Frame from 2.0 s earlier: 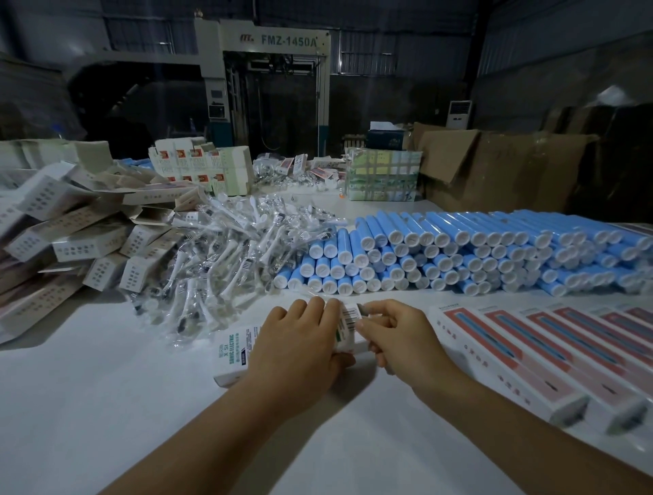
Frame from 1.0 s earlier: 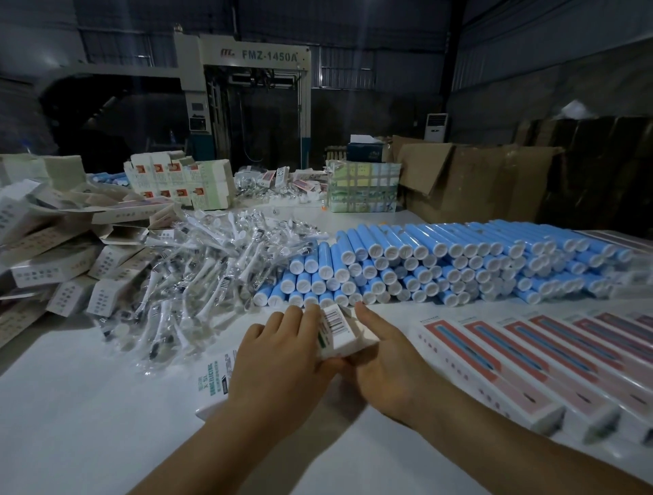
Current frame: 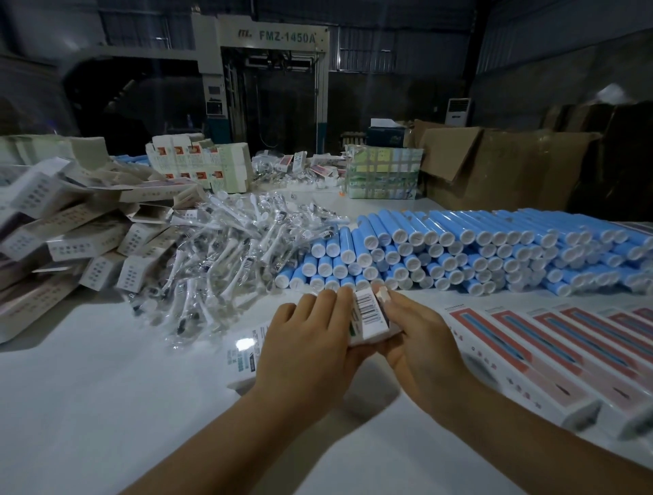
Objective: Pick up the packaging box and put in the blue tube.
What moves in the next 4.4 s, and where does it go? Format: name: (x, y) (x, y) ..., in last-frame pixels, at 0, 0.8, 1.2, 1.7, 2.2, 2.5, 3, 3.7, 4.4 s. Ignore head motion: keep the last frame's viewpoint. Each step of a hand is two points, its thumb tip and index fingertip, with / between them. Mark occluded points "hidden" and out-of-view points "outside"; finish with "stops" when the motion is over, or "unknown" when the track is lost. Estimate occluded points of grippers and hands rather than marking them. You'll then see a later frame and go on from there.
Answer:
white and red toothbrush box: (309, 337) (307, 341) (292, 340) (288, 343) (293, 307) (304, 345) (353, 331) (515, 351) hidden
left hand: (375, 333)/(339, 294) (366, 355)/(339, 299) (355, 345)/(321, 292) (357, 348)/(323, 294) (324, 231)/(329, 247) (278, 272)/(322, 289) (267, 268)/(293, 279) (359, 343)/(364, 364) (303, 297)/(301, 316)
right hand: (380, 297)/(355, 289) (375, 309)/(367, 284) (363, 315)/(356, 294) (361, 313)/(356, 286) (367, 293)/(358, 268) (324, 334)/(317, 293) (345, 331)/(349, 276) (411, 316)/(415, 319) (340, 337)/(337, 345)

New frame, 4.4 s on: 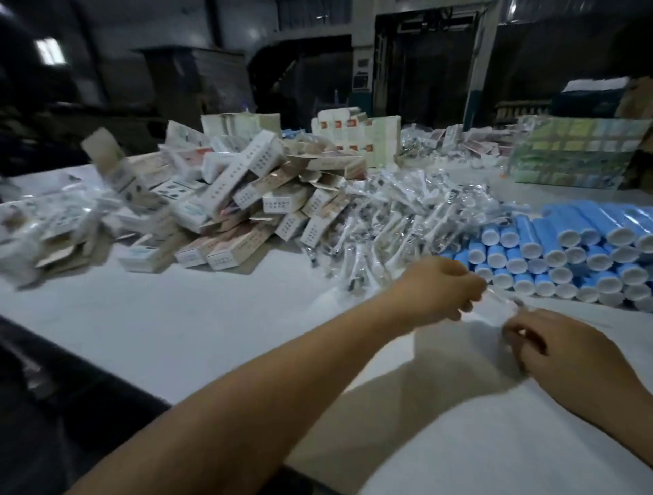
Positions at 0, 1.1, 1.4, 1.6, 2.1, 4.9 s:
white and red toothbrush box: hidden hidden (448, 324) (472, 315) (452, 313) (462, 329)
right hand: (511, 338)/(507, 345) (491, 323)/(499, 344) (530, 307)/(528, 323) (540, 309)/(534, 311) (578, 235)/(575, 253) (450, 202)/(446, 193)

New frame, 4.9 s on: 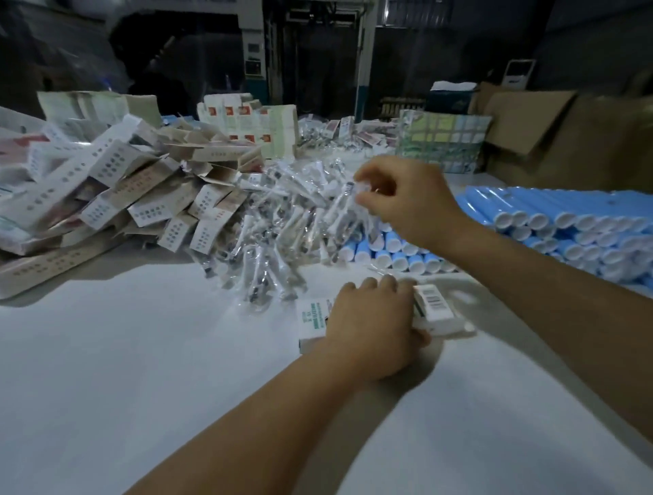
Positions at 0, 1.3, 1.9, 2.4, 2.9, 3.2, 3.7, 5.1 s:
white and red toothbrush box: (377, 318) (362, 283) (366, 298) (366, 303) (389, 294) (390, 301) (387, 296) (370, 299)
left hand: (420, 326)/(398, 287) (419, 287)/(387, 236) (422, 316)/(396, 260) (433, 319)/(402, 263) (451, 303)/(413, 248) (460, 310)/(417, 265) (460, 311)/(411, 265) (447, 309)/(402, 247)
right hand: (355, 193)/(350, 185) (461, 273)/(451, 266) (447, 285)/(460, 245) (448, 287)/(432, 292) (455, 260)/(443, 251) (458, 272)/(457, 243) (468, 269)/(450, 247) (434, 291)/(433, 251)

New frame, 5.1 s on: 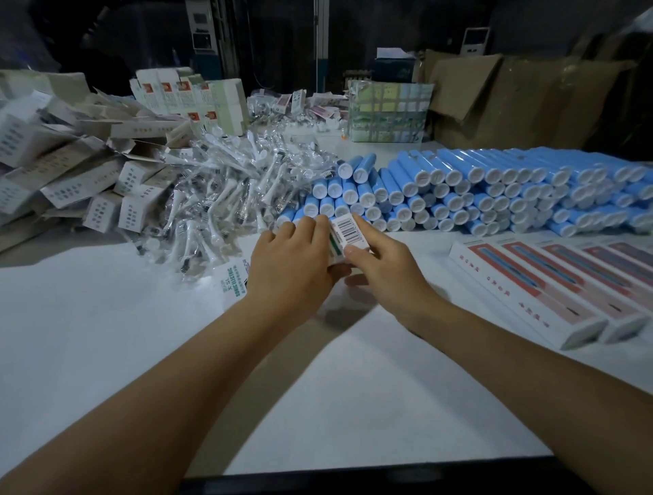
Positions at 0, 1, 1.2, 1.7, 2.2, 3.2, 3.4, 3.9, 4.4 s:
white and red toothbrush box: (294, 260) (336, 241) (395, 256) (528, 286) (506, 287) stops
white and red toothbrush box: (29, 139) (29, 139) (29, 139) (29, 139) (29, 139) outside outside (310, 205) (314, 244)
left hand: (353, 259)/(317, 208) (254, 192)/(287, 205) (260, 202)/(280, 212) (302, 230)/(310, 231) (320, 237)/(318, 259) (17, 150)/outside outside (250, 221)/(256, 184) (308, 275)/(298, 224)
right hand: (345, 245)/(347, 210) (331, 256)/(337, 199) (394, 265)/(385, 216) (496, 275)/(498, 253) (334, 268)/(349, 282) (325, 277)/(341, 287) (324, 272)/(339, 285) (414, 195)/(365, 220) (372, 236)/(355, 234)

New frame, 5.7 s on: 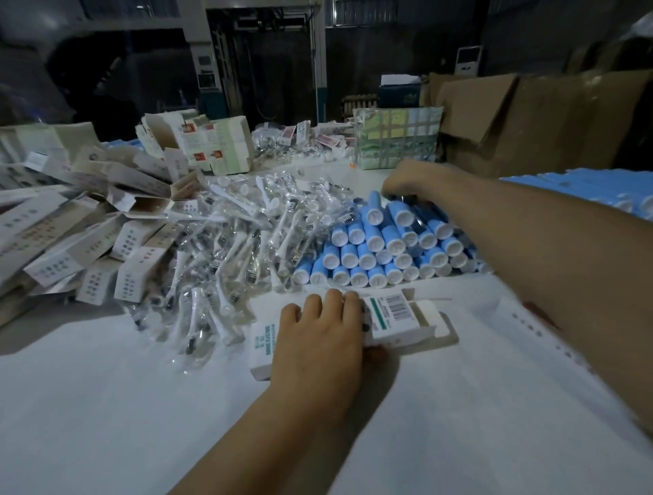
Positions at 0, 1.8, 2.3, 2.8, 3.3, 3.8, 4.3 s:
white and red toothbrush box: (337, 333) hidden (332, 347) (359, 350) (331, 340) (330, 346) (345, 356)
wrapped white brush head: hidden (203, 257) (466, 264) hidden hidden hidden hidden
right hand: (391, 196)/(395, 198) (216, 258)/(210, 257) (496, 221)/(515, 227) (432, 262)/(416, 286) (439, 292)/(418, 282) (419, 314)/(421, 272) (419, 311)/(413, 303)

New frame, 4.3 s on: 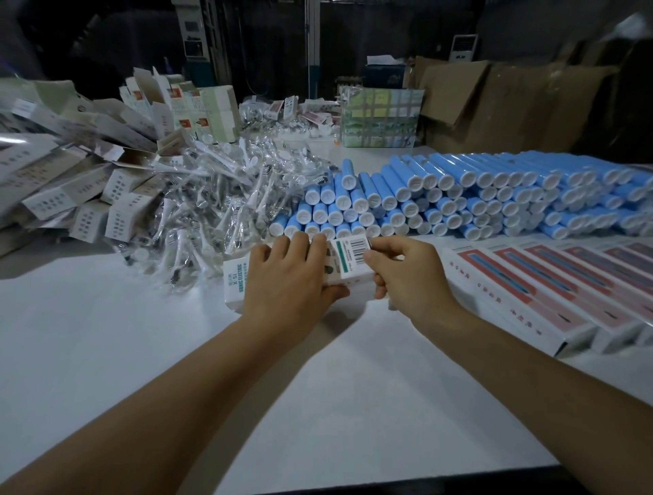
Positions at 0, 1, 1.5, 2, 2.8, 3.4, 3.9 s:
white and red toothbrush box: (299, 270) (320, 266) (311, 268) (309, 262) (302, 261) (298, 265) (298, 250)
left hand: (347, 283)/(318, 232) (367, 274)/(328, 230) (359, 277)/(323, 229) (348, 281)/(316, 235) (345, 279)/(314, 233) (348, 273)/(315, 224) (352, 244)/(318, 210)
right hand: (367, 249)/(361, 240) (370, 241)/(362, 230) (377, 234)/(350, 239) (375, 241)/(360, 221) (366, 246)/(370, 222) (361, 249)/(363, 222) (347, 239)/(354, 199)

